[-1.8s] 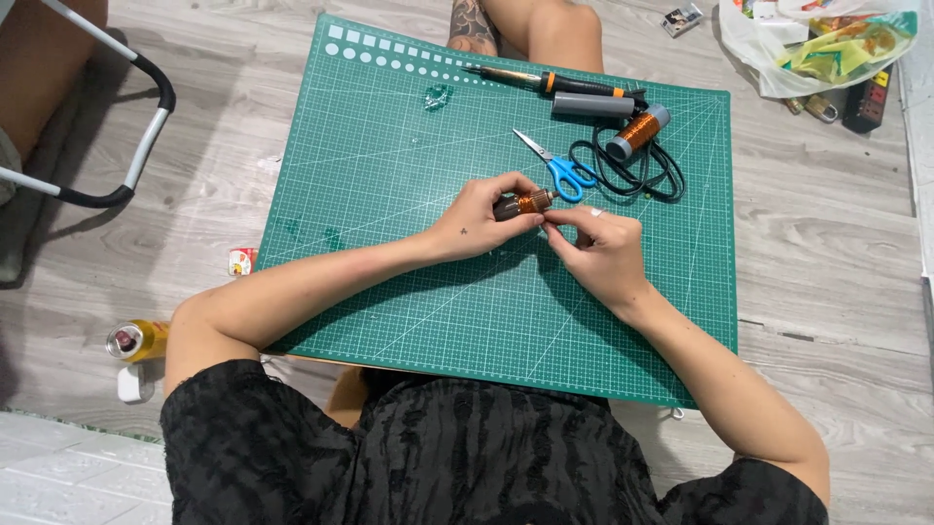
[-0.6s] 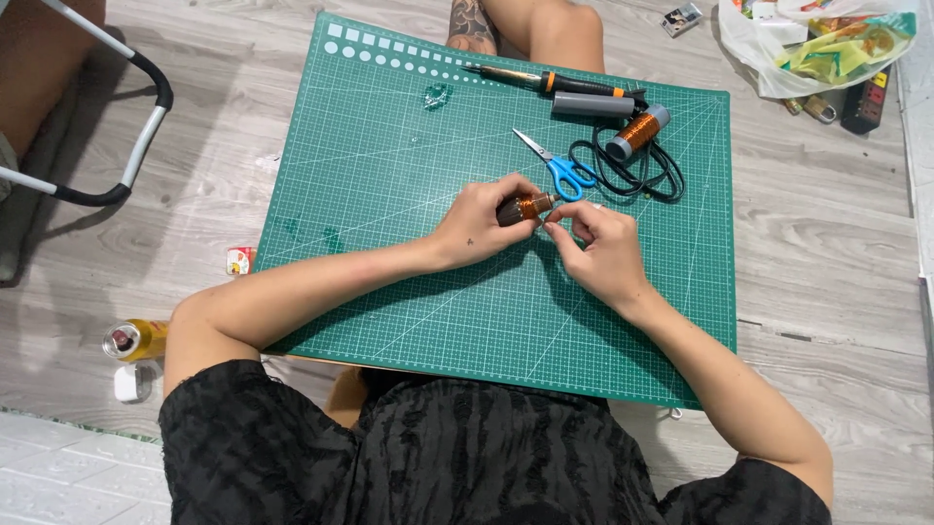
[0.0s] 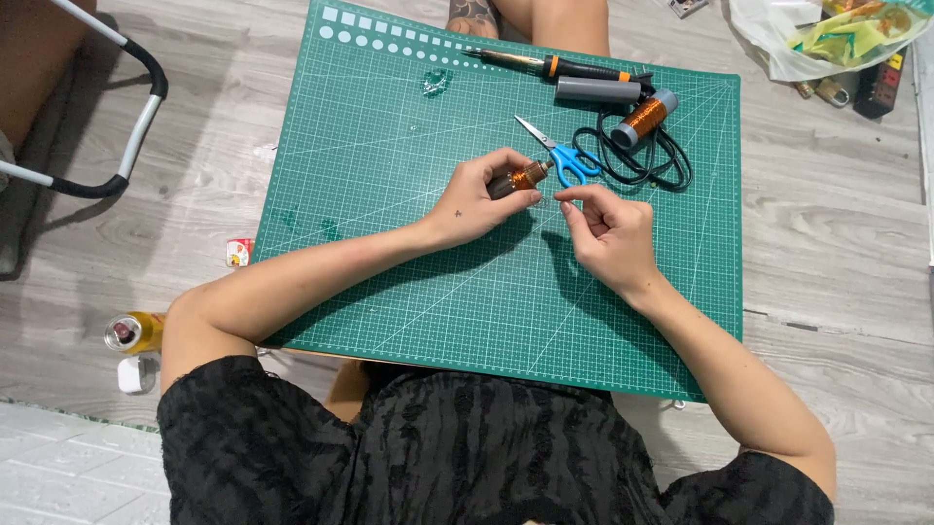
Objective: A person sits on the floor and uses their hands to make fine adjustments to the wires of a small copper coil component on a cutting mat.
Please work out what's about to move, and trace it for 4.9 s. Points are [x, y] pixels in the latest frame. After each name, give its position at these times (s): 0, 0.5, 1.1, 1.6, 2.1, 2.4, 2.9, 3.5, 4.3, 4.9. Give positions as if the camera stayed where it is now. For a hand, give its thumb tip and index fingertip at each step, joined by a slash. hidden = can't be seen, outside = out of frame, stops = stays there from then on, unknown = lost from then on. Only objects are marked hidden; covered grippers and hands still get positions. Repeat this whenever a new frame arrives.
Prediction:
small dark cylindrical component with copper coil: [518, 181] [519, 175] [520, 184] [524, 192] [520, 188] [519, 177] [527, 197] [519, 190] [521, 180] [517, 172]
left hand: [538, 194]/[539, 173] [535, 189]/[539, 171] [541, 210]/[546, 178] [544, 219]/[550, 185] [540, 210]/[543, 176] [544, 203]/[543, 171] [547, 220]/[552, 193] [542, 211]/[544, 185] [544, 205]/[545, 174] [533, 188]/[538, 167]
right hand: [568, 203]/[554, 198] [570, 203]/[559, 196] [568, 199]/[556, 195] [560, 201]/[552, 199] [562, 194]/[561, 180] [555, 213]/[564, 210] [545, 218]/[548, 213] [549, 217]/[547, 218] [563, 215]/[558, 208] [562, 204]/[561, 202]

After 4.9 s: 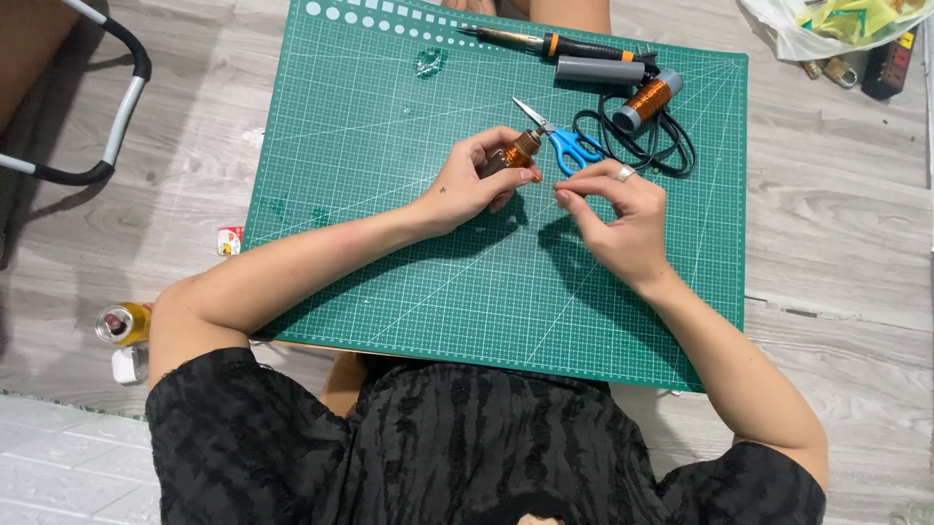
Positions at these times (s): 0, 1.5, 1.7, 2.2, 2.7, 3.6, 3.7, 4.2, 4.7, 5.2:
small dark cylindrical component with copper coil: [512, 156] [520, 175] [520, 168] [520, 168] [514, 160] [509, 155] [507, 155] [508, 155] [506, 151] [482, 127]
left hand: [529, 173]/[534, 151] [537, 192]/[543, 161] [539, 194]/[544, 160] [542, 204]/[547, 158] [533, 194]/[535, 151] [531, 191]/[530, 150] [530, 194]/[531, 147] [533, 192]/[531, 146] [534, 185]/[526, 141] [519, 147]/[494, 113]
right hand: [558, 189]/[558, 188] [552, 199]/[559, 182] [544, 202]/[556, 180] [545, 202]/[557, 185] [554, 197]/[583, 155] [597, 169]/[592, 134] [582, 177]/[572, 144] [596, 173]/[576, 156] [602, 172]/[591, 177] [623, 155]/[633, 168]

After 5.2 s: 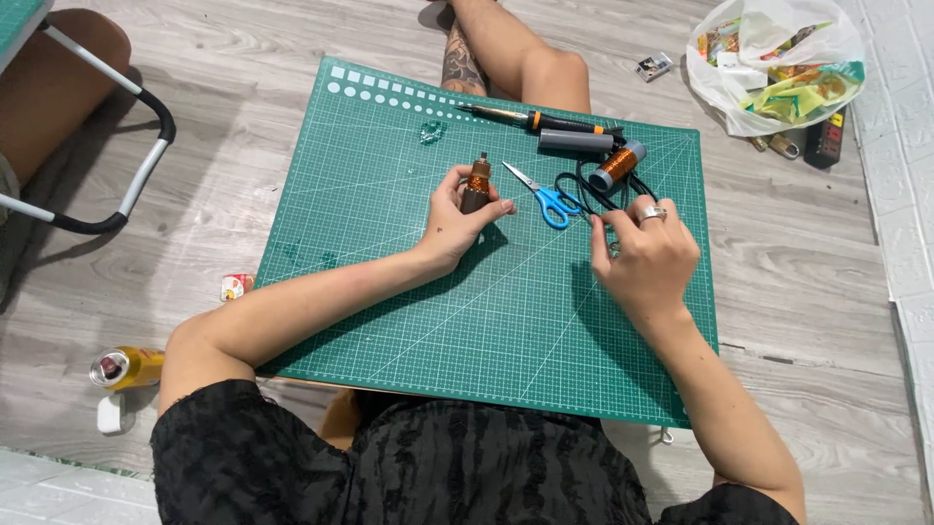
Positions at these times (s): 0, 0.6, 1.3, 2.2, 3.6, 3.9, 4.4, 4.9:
small dark cylindrical component with copper coil: [477, 185] [465, 181] [466, 181] [461, 181] [501, 211] [501, 217] [512, 248] [528, 293]
left hand: [510, 203]/[487, 174] [495, 188]/[474, 171] [494, 188]/[473, 171] [480, 181]/[470, 173] [520, 225]/[514, 205] [524, 230]/[513, 208] [534, 269]/[531, 241] [521, 286]/[532, 284]
right hand: [601, 213]/[609, 225] [611, 215]/[620, 245] [646, 214]/[649, 242] [642, 221]/[650, 242] [534, 252]/[529, 233] [532, 265]/[523, 258] [557, 259]/[550, 267] [553, 244]/[557, 249]

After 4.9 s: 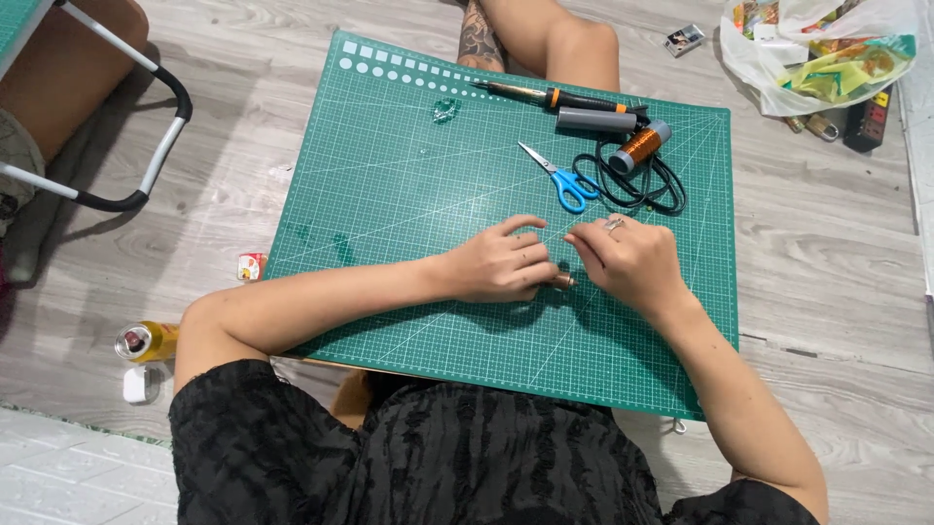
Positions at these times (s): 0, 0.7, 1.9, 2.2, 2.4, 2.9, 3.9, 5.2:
small dark cylindrical component with copper coil: [549, 277] [537, 254] [541, 239] [537, 231] [545, 242] [551, 265] [537, 225] [548, 257]
left hand: [542, 270]/[553, 268] [545, 263]/[553, 238] [542, 250]/[538, 227] [543, 244]/[535, 221] [549, 253]/[541, 232] [555, 275]/[552, 258] [536, 239]/[541, 209] [550, 268]/[557, 234]
right hand: [576, 227]/[580, 231] [555, 254]/[555, 257] [569, 254]/[555, 258] [572, 247]/[560, 252] [572, 254]/[570, 264] [576, 226]/[574, 227] [569, 238]/[547, 231] [574, 233]/[572, 234]

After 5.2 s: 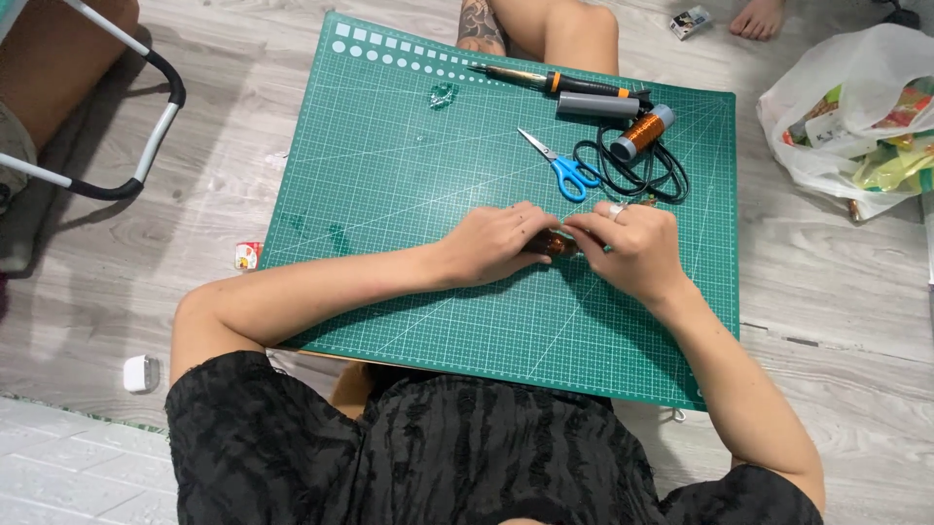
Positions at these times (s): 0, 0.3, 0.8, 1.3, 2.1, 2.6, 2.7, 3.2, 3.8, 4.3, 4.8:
small dark cylindrical component with copper coil: [550, 245] [541, 221] [537, 211] [545, 234] [551, 255] [537, 213] [536, 212] [536, 208] stops
left hand: [552, 257]/[560, 221] [549, 233]/[547, 203] [544, 219]/[541, 194] [549, 247]/[552, 218] [550, 267]/[557, 233] [542, 225]/[535, 198] [544, 223]/[535, 195] [544, 218]/[536, 192] [539, 202]/[540, 184] [542, 204]/[545, 182] [544, 209]/[549, 186]
right hand: [577, 221]/[575, 222] [566, 228]/[560, 230] [568, 223]/[555, 223] [571, 233]/[560, 250] [569, 224]/[568, 227] [553, 232]/[550, 234] [555, 231]/[552, 232] [568, 222]/[560, 224] [567, 221]/[553, 218] [578, 228]/[552, 222] [577, 230]/[548, 229]

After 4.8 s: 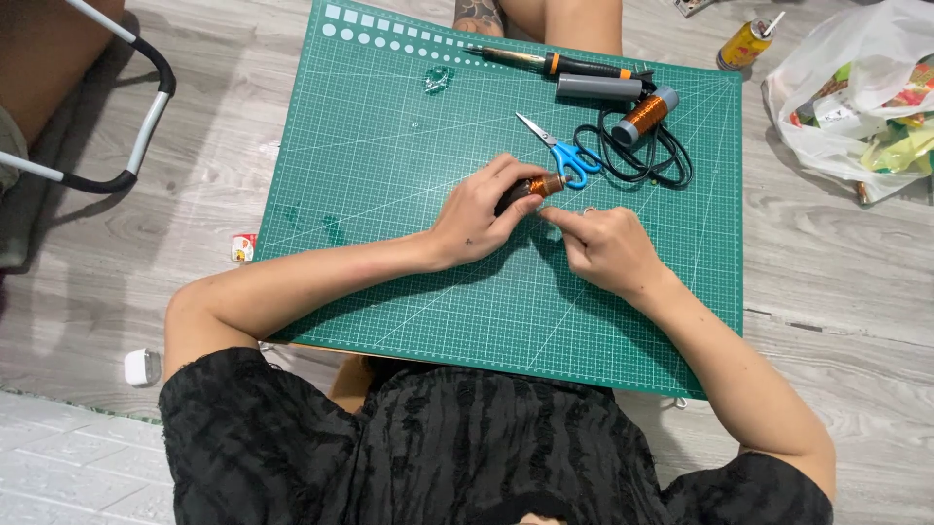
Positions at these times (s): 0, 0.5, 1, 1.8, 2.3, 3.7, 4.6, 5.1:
small dark cylindrical component with copper coil: [531, 190] [551, 230] [544, 236] [538, 206] [541, 214] [547, 245] [542, 209] [537, 206]
left hand: [541, 197]/[545, 173] [549, 243]/[558, 214] [549, 248]/[556, 210] [544, 220]/[533, 194] [542, 223]/[538, 199] [552, 256]/[565, 220] [544, 218]/[542, 192] [543, 218]/[544, 192]
right hand: [575, 219]/[546, 218] [580, 216]/[552, 213] [566, 215]/[567, 218] [560, 221]/[554, 224] [559, 234]/[554, 241] [573, 220]/[559, 219] [559, 233]/[564, 235] [554, 231]/[551, 231]

